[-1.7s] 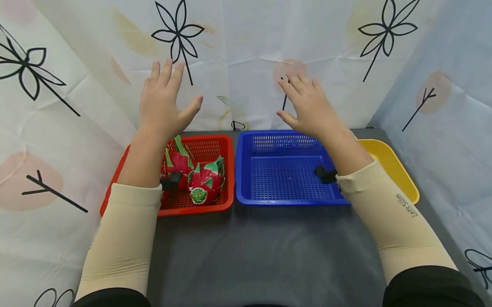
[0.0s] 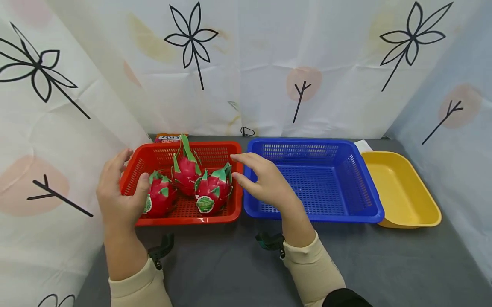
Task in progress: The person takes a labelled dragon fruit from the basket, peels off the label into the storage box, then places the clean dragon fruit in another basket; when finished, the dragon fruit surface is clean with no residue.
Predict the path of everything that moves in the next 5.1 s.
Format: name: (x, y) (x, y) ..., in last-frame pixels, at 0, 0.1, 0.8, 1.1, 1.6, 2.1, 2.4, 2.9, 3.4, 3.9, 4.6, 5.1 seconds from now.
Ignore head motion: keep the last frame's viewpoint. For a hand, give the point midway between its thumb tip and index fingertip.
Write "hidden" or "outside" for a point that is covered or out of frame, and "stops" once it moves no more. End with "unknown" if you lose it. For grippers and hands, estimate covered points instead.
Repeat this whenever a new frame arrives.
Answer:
red dragon fruit with green scales: (214, 189) (214, 189) (210, 190) (210, 189) (210, 191) (203, 188) (200, 181) (227, 180) (278, 190) (320, 233) (354, 277) (350, 278)
round green and white label: (204, 204) (204, 204) (204, 204) (203, 205) (203, 210) (197, 204) (195, 199) (224, 201) (274, 213) (322, 258) outside (352, 304)
left hand: (134, 162) (125, 163) (103, 184) (114, 187) stops
right hand: (231, 168) (225, 170) (209, 186) (210, 192) (210, 201) (207, 195) (208, 189) (239, 191) (292, 208) (343, 254) (385, 303) (372, 299)

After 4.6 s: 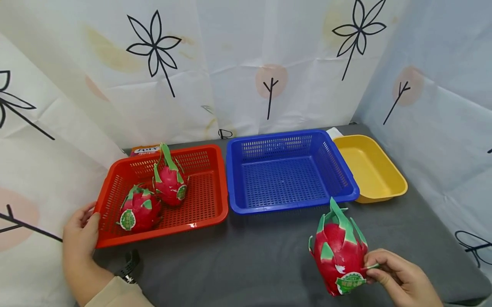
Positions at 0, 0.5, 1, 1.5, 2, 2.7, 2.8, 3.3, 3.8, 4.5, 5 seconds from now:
red dragon fruit with green scales: (339, 252) (336, 255) (297, 238) (294, 234) (293, 232) (294, 231) (294, 231) (297, 230) stops
round green and white label: (351, 282) (341, 277) (291, 253) (282, 245) (281, 241) (281, 241) (281, 241) (287, 242) stops
left hand: (91, 210) (91, 209) (88, 203) (111, 183) (216, 190) (270, 218) (276, 222) (289, 235) stops
right hand: (368, 270) (357, 269) (308, 251) (298, 252) (298, 247) (300, 246) (300, 245) (306, 241) (307, 239) (299, 251) (296, 252)

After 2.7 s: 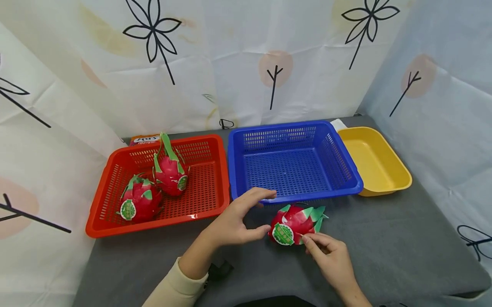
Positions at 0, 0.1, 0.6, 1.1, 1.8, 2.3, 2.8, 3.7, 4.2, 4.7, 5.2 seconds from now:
round green and white label: (283, 235) (283, 235) (289, 236) (289, 236) (288, 236) (289, 237) (290, 240) (299, 236) (312, 211) (326, 181) (342, 153)
left hand: (272, 212) (278, 216) (291, 229) stops
right hand: (302, 240) (302, 239) (308, 235) (310, 234) (301, 245) (298, 246) (295, 248) (311, 244) (327, 218) (340, 185) (356, 158)

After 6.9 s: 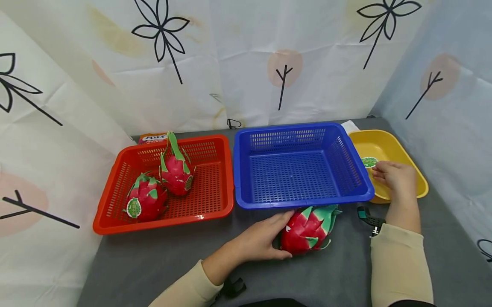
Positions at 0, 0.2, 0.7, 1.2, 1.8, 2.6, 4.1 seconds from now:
red dragon fruit with green scales: (307, 230) (307, 230) (307, 231) (307, 230) (307, 230) (306, 240) (268, 177)
left hand: (293, 234) (294, 235) (294, 235) (294, 235) (295, 233) (291, 244) (256, 186)
right hand: (376, 163) (374, 168) (376, 171) (384, 155) (358, 150) (351, 154) (349, 154)

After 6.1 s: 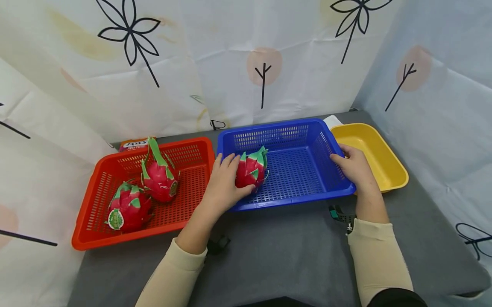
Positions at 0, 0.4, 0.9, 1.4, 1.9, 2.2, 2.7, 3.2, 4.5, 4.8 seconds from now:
left hand: (246, 171) (220, 169) (147, 162) (84, 173) (77, 199) (78, 208) stops
right hand: (332, 149) (331, 149) (331, 148) (331, 149) (331, 149) (331, 149) (323, 136) (257, 136) (162, 169) (163, 175)

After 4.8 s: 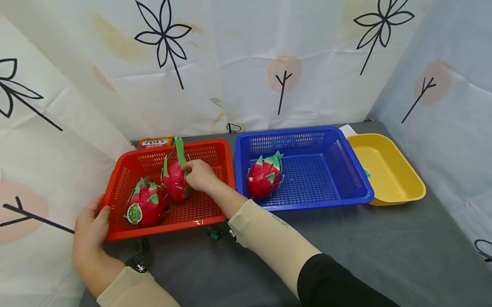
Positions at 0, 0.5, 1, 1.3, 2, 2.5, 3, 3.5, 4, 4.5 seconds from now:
red dragon fruit with long green tip: (176, 178) (179, 179) (179, 177) (187, 171) (271, 175) (329, 212) (334, 254) (301, 244) (301, 241) (300, 240)
left hand: (101, 199) (101, 199) (101, 199) (100, 199) (100, 200) (100, 201) (101, 200) (100, 200) (91, 199) (104, 177)
right hand: (183, 173) (181, 176) (178, 164) (194, 155) (294, 161) (359, 205) (359, 246) (317, 236) (315, 231) (317, 229)

